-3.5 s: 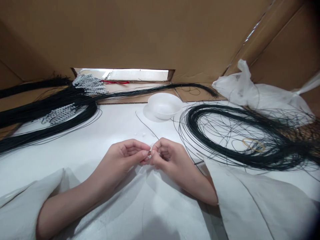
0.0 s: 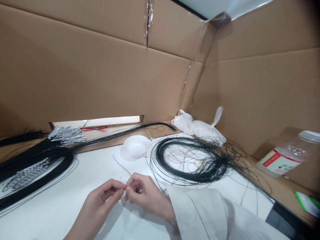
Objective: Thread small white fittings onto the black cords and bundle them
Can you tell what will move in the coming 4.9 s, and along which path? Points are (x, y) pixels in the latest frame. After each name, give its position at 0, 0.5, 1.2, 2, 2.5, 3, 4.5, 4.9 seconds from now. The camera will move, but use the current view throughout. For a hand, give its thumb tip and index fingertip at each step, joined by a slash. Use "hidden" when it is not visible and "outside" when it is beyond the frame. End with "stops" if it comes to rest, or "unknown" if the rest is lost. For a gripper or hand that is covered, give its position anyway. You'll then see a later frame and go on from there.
single black cord: (123, 207) (143, 200) (131, 189) (136, 188) (133, 186) (133, 188) (148, 203) (144, 196)
small white fitting: (125, 189) (127, 157) (127, 140) (129, 143) (127, 142) (127, 142) (120, 168) hidden
left hand: (125, 189)/(128, 189) (127, 159)/(127, 153) (126, 138)/(122, 128) (126, 148)/(124, 134) (125, 146)/(122, 133) (122, 148)/(123, 133) (116, 169)/(119, 164) (110, 179)/(114, 173)
right hand: (127, 189)/(127, 192) (131, 164)/(130, 168) (137, 147)/(136, 153) (138, 146)/(135, 149) (136, 145)/(136, 149) (135, 141)/(133, 146) (127, 173)/(125, 170) (130, 173)/(127, 172)

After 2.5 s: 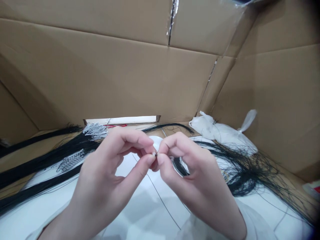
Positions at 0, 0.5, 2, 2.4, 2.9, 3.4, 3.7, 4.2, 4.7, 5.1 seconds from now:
single black cord: (161, 199) (159, 199) (164, 205) (160, 198) (160, 199) (162, 205) (169, 215) (168, 219) stops
small white fitting: (154, 154) (153, 152) (139, 168) hidden hidden hidden hidden hidden hidden hidden
small white fitting: hidden hidden hidden hidden hidden (135, 177) (139, 183) stops
left hand: (151, 157)/(151, 147) (147, 156)/(150, 145) (136, 168)/(138, 164) (130, 175)/(133, 170) (132, 175)/(135, 176) (133, 177)/(136, 176) (139, 181)/(141, 181) (140, 183)/(141, 183) stops
right hand: (160, 156)/(161, 161) (160, 153)/(157, 157) (145, 173)/(143, 170) (148, 173)/(145, 171) (144, 175)/(145, 178) (142, 180)/(143, 183) (140, 182)/(142, 185) (140, 183)/(142, 187) (141, 186)/(143, 187) (142, 186)/(143, 188)

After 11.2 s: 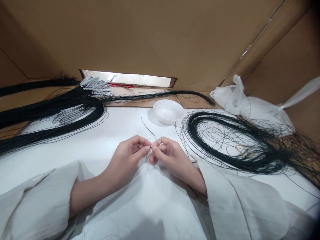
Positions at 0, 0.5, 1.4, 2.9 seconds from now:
single black cord: (190, 188) (190, 188) (189, 189) (186, 182)

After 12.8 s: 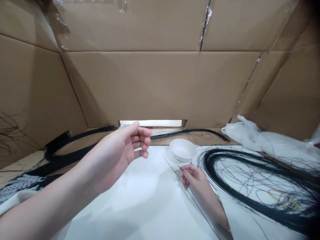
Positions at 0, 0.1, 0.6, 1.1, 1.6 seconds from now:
single black cord: (195, 199) (194, 199) (195, 200) (196, 202) (199, 208)
left hand: (142, 126)/(150, 135) (148, 136)/(153, 147) (163, 167)/(161, 177) (164, 174)/(167, 175) (167, 174)/(170, 176)
right hand: (182, 170)/(182, 170) (182, 171)/(181, 170) (181, 172)/(179, 172) (178, 171)/(180, 175) (178, 175)/(180, 178)

